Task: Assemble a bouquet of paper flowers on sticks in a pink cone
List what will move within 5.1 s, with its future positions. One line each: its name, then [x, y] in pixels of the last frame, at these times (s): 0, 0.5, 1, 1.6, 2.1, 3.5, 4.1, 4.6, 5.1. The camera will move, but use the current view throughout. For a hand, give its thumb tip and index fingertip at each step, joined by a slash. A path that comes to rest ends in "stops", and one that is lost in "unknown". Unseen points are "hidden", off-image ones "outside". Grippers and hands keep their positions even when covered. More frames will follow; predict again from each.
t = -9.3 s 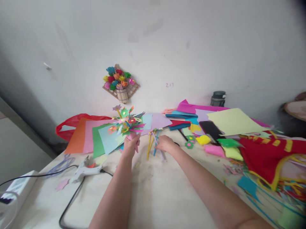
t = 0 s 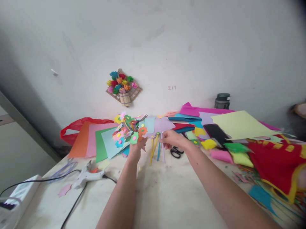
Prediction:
paper flower bouquet in pink cone: [129, 131] [134, 130] [137, 129] [125, 129] [114, 132] [111, 131] [114, 130] [114, 130] [120, 132]
black-handled scissors: [175, 151] [175, 151] [175, 151] [170, 150] [170, 150] [168, 145] [160, 146] [160, 147] [170, 149]
yellow paper flower on lilac stick: [163, 146] [157, 149] [154, 146] [144, 139] [143, 138] [139, 136] [141, 135] [141, 136] [138, 124]
left hand: [147, 138]/[144, 140] [152, 143]/[151, 138] [151, 139]/[148, 139] [140, 136]/[138, 137] [134, 135]/[133, 133] [131, 133]/[129, 134] [135, 134]/[132, 133] [135, 134]/[132, 134] [138, 140]/[139, 136]
right hand: [157, 142]/[163, 142] [154, 148]/[156, 150] [157, 152]/[157, 152] [175, 154]/[170, 149] [179, 154]/[174, 149] [163, 147]/[168, 148] [153, 146]/[159, 148] [152, 147]/[157, 150] [172, 150]/[173, 149]

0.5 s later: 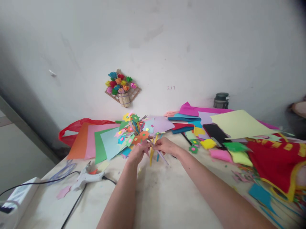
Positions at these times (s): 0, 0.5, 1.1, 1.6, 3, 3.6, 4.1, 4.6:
paper flower bouquet in pink cone: [133, 131] [136, 129] [125, 129] [114, 133] [111, 132] [114, 131] [114, 131] [119, 133]
black-handled scissors: [174, 155] [174, 155] [170, 150] [170, 150] [168, 145] [159, 146] [159, 147] [170, 149]
yellow paper flower on lilac stick: [157, 149] [153, 147] [144, 139] [142, 139] [138, 137] [140, 136] [140, 136] [137, 124]
left hand: [151, 143]/[151, 138] [151, 140]/[148, 139] [140, 136]/[137, 137] [133, 136]/[132, 133] [131, 134]/[128, 135] [134, 134]/[132, 134] [134, 135]/[132, 134] [138, 140]/[139, 136]
right hand: [153, 148]/[155, 150] [156, 152]/[157, 152] [175, 154]/[169, 149] [178, 154]/[173, 149] [163, 147]/[168, 148] [153, 146]/[158, 149] [151, 148]/[156, 150] [172, 150]/[172, 149]

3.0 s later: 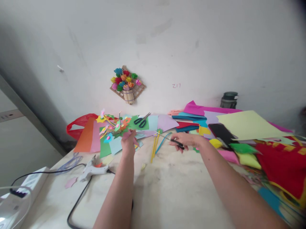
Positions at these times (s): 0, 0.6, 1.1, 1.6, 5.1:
paper flower bouquet in pink cone: [116, 127] [119, 126] [119, 126] [125, 129] hidden
black-handled scissors: [174, 142] [165, 143] [164, 144] [174, 147] [174, 151]
yellow paper flower on lilac stick: [142, 133] [145, 132] [145, 133] [142, 121] [150, 110]
left hand: [135, 130]/[133, 131] [139, 130]/[136, 130] [139, 131]/[136, 130] [143, 137]/[144, 133] unknown
right hand: [168, 144]/[172, 145] [157, 143]/[163, 146] [155, 145]/[161, 147] [176, 148]/[176, 147] [147, 122]/[148, 124]

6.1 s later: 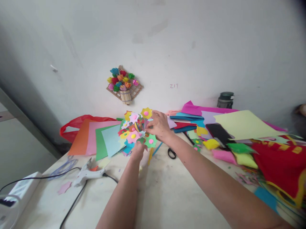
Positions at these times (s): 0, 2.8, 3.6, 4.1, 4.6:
yellow paper flower on lilac stick: [146, 117] [146, 125] [146, 126] [145, 125] [146, 121]

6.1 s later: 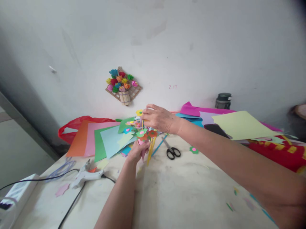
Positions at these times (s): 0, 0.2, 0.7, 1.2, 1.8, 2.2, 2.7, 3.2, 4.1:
black-handled scissors: [171, 150] [171, 150] [171, 150] [171, 150] [171, 150] [171, 150] [171, 150] [165, 148] [184, 145]
left hand: [151, 143]/[147, 145] [151, 143]/[148, 145] [151, 142]/[148, 145] [151, 142]/[148, 144] [149, 137]/[145, 138] [148, 136]/[144, 135] [147, 135]/[138, 132] [148, 138]/[143, 138] [151, 137]/[147, 137]
right hand: [146, 122]/[146, 125] [146, 123]/[148, 125] [145, 125]/[147, 127] [144, 126]/[148, 127] [160, 117]/[152, 116] [165, 119]/[162, 118] [169, 132]/[167, 133] [172, 151]/[167, 144] [186, 146]/[178, 139]

